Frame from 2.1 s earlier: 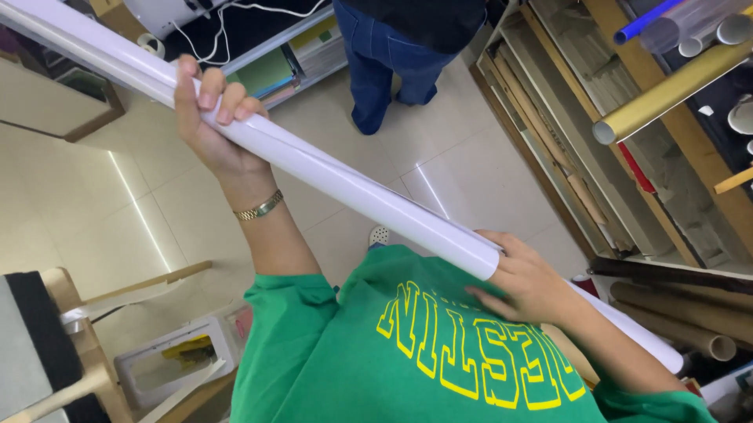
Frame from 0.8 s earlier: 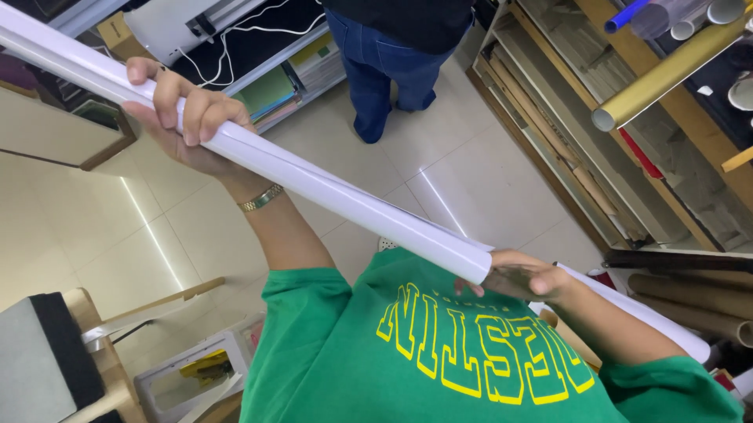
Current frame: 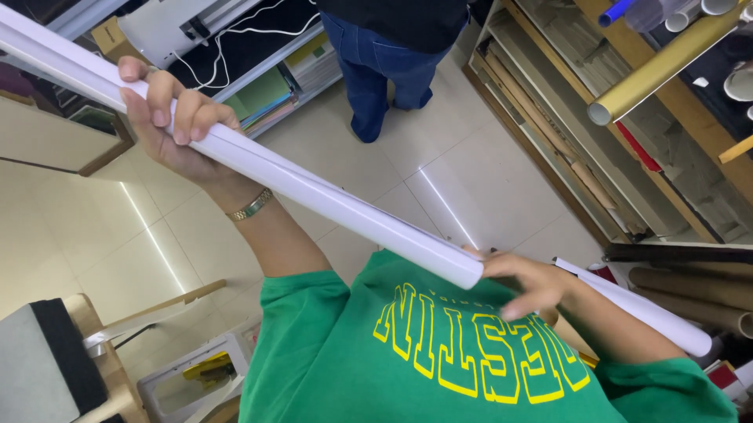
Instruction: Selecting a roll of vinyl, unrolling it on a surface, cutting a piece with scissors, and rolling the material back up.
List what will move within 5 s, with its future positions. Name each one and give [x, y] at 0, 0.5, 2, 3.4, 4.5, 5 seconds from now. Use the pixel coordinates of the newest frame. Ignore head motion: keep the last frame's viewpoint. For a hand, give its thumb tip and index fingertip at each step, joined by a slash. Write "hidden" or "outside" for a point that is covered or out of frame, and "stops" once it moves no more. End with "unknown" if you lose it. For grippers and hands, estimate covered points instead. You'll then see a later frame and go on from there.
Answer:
long glossy white vinyl roll: [224, 147] [229, 124] [235, 135] [482, 213] [493, 175] [605, 192]
left hand: [128, 99]/[133, 85] [151, 67]/[150, 66] [145, 80]/[142, 68] [398, 277]/[407, 261] [446, 250]/[436, 247] [509, 244]/[501, 256]
right hand: [503, 299]/[467, 290] [471, 246]/[484, 246] [458, 293]/[441, 272] outside/[613, 4] [531, 120]/[517, 126] [641, 148]/[634, 173]

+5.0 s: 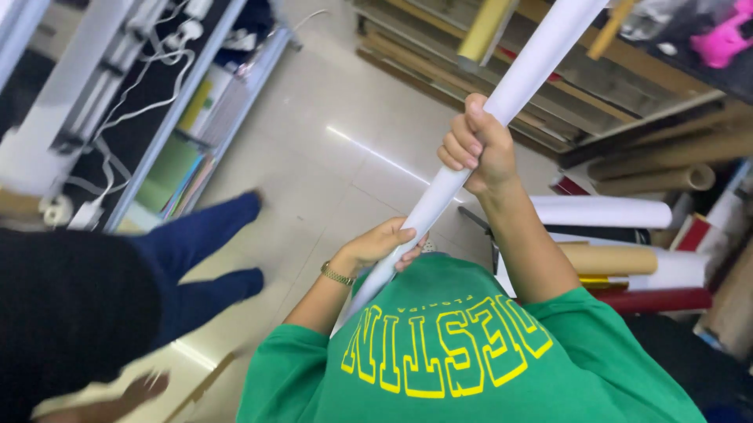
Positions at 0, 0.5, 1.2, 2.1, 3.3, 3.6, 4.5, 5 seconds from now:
long glossy white vinyl roll: [471, 153] [411, 45] [300, 6] outside outside outside [263, 154] [486, 11]
small piece of masking tape: hidden outside [658, 66] outside outside outside hidden hidden
left hand: [419, 233]/[422, 244] [403, 138]/[392, 142] outside outside outside outside unknown
right hand: [471, 107]/[478, 130] [530, 5]/outside [670, 61]/[650, 72] outside/[471, 12] outside/[444, 14] [497, 1]/[500, 6] [460, 103]/[454, 102] outside

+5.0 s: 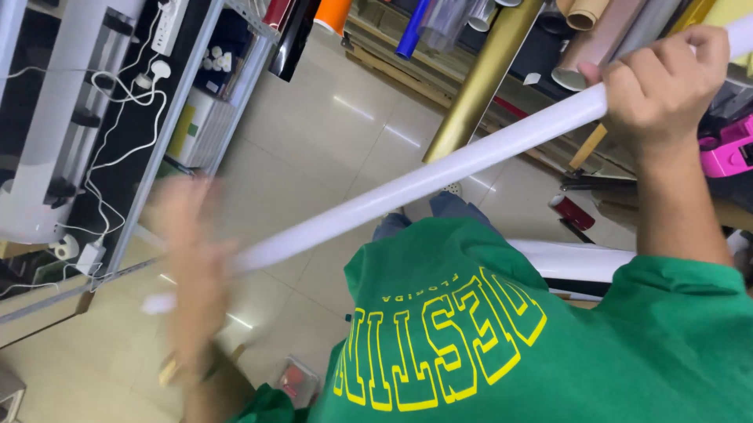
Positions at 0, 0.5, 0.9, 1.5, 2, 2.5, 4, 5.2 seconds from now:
long glossy white vinyl roll: [435, 176] [427, 170] [300, 167] [277, 193] [279, 206] [279, 198] outside outside
small piece of masking tape: [532, 79] [532, 79] [490, 91] [426, 109] [340, 218] [342, 213] hidden hidden
clear film roll with white paper band: [447, 24] [447, 24] [447, 24] [447, 24] [447, 24] [447, 24] [447, 24] outside
left hand: [228, 242]/[208, 183] [364, 295]/[372, 292] [333, 266]/[332, 272] [345, 235]/[337, 235] [354, 224]/[351, 217] [349, 226]/[345, 222] outside outside
right hand: [577, 60]/[625, 81] [573, 20]/outside [532, 65]/[523, 81] [431, 111]/[427, 116] [334, 220]/[345, 224] [334, 225]/[350, 216] [411, 55]/[430, 63] outside

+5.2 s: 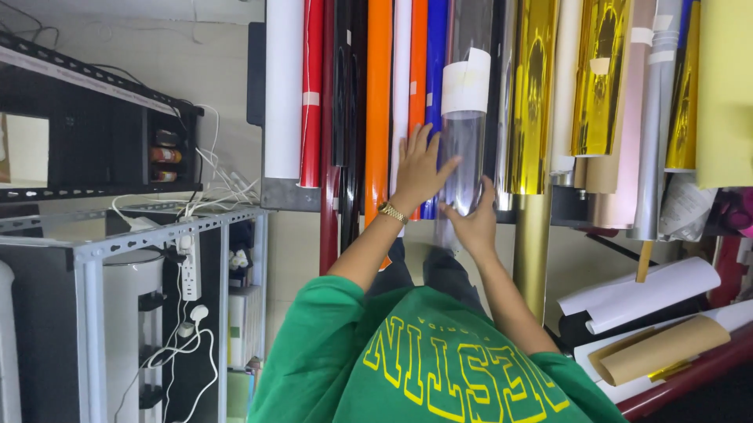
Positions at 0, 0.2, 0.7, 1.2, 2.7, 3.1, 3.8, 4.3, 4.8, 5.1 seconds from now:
clear film roll with white paper band: [466, 100] [450, 83] [410, 75] [406, 78] [412, 84] stops
long shiny gold foil roll: [532, 94] [532, 94] [529, 88] [454, 91] [448, 84] [463, 92] stops
short shiny gold foil roll: [599, 73] [599, 73] [599, 73] [599, 73] [589, 69] [538, 93] [369, 178] outside outside outside
short matte white roll: [566, 88] [566, 88] [566, 88] [566, 88] [566, 88] [566, 88] [549, 54] [501, 76] outside outside
left hand: [460, 160]/[441, 135] [474, 157]/[428, 110] [428, 145]/[399, 94] [434, 143]/[411, 95] [469, 185]/[478, 158] [512, 152]/[512, 128] [383, 206]/[387, 201] outside/[334, 422] outside outside
right hand: [439, 206]/[485, 176] [433, 210]/[474, 168] [503, 170]/[545, 141] [436, 197]/[436, 175] [568, 133]/[615, 106] [536, 190]/[564, 156] [535, 145]/[569, 116] [554, 188]/[506, 178] outside outside

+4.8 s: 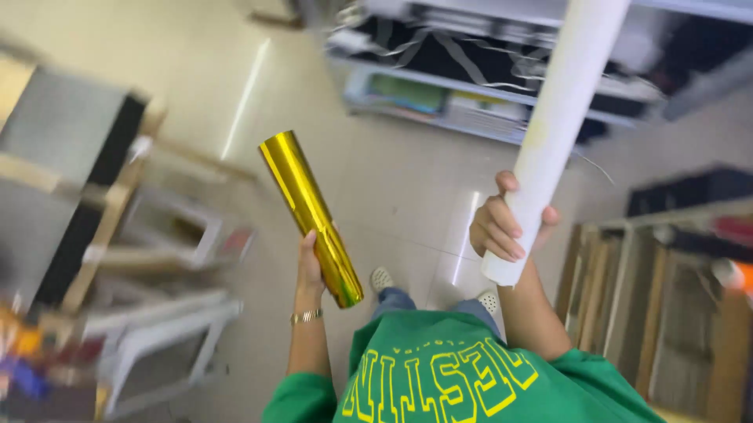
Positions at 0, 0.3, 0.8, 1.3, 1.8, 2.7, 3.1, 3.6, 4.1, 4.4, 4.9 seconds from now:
short shiny gold foil roll: [311, 219] [243, 272] [204, 272] [120, 227] hidden hidden hidden hidden hidden hidden hidden
short matte white roll: [559, 129] [288, 123] [189, 65] [98, 58] [101, 55] [324, 213] [564, 221] outside outside outside outside
crumpled strip of tape: [537, 132] [286, 106] hidden hidden hidden [350, 262] [511, 277] [683, 293] hidden hidden hidden
left hand: [317, 229]/[328, 222] [261, 281]/[247, 273] [216, 274]/[221, 276] [135, 221]/[131, 247] [141, 120]/[155, 102] [300, 211]/[329, 195] [558, 251]/[577, 243] outside outside outside outside
right hand: [554, 212]/[515, 186] [333, 165]/[294, 176] [209, 63]/[184, 64] [90, 45]/[90, 43] [133, 109]/[145, 78] [359, 270]/[362, 275] [565, 282]/[558, 285] [685, 301]/[672, 304] outside outside outside

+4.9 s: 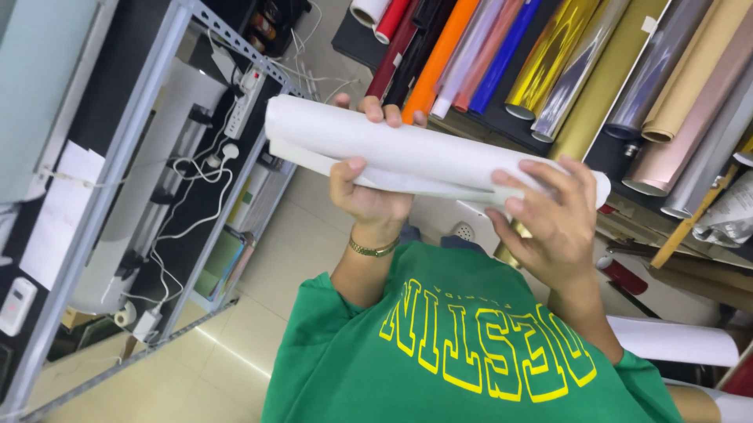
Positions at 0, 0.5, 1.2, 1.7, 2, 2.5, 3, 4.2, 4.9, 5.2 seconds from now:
short matte white roll: [433, 156] [428, 135] [404, 122] [393, 120] [387, 137] [439, 178] [441, 163] [464, 190] [459, 199] [487, 183]
crumpled strip of tape: hidden hidden [498, 138] [500, 161] [477, 145] [480, 124] [501, 119] hidden hidden hidden
left hand: [362, 163]/[342, 98] [354, 149]/[337, 75] [360, 93]/[380, 80] [384, 118]/[385, 89] [424, 137]/[391, 104] [468, 193]/[436, 153] [244, 96]/[260, 113] [448, 220]/[466, 198] [443, 239]/[461, 204] [471, 233]/[481, 194]
right hand: [490, 209]/[503, 199] [453, 213]/[464, 185] [462, 212]/[511, 129] [458, 232]/[518, 156] [427, 196]/[491, 150] [452, 185]/[503, 124] [475, 177]/[512, 118] [479, 193]/[479, 190] [449, 197]/[455, 163] [475, 166]/[533, 130]

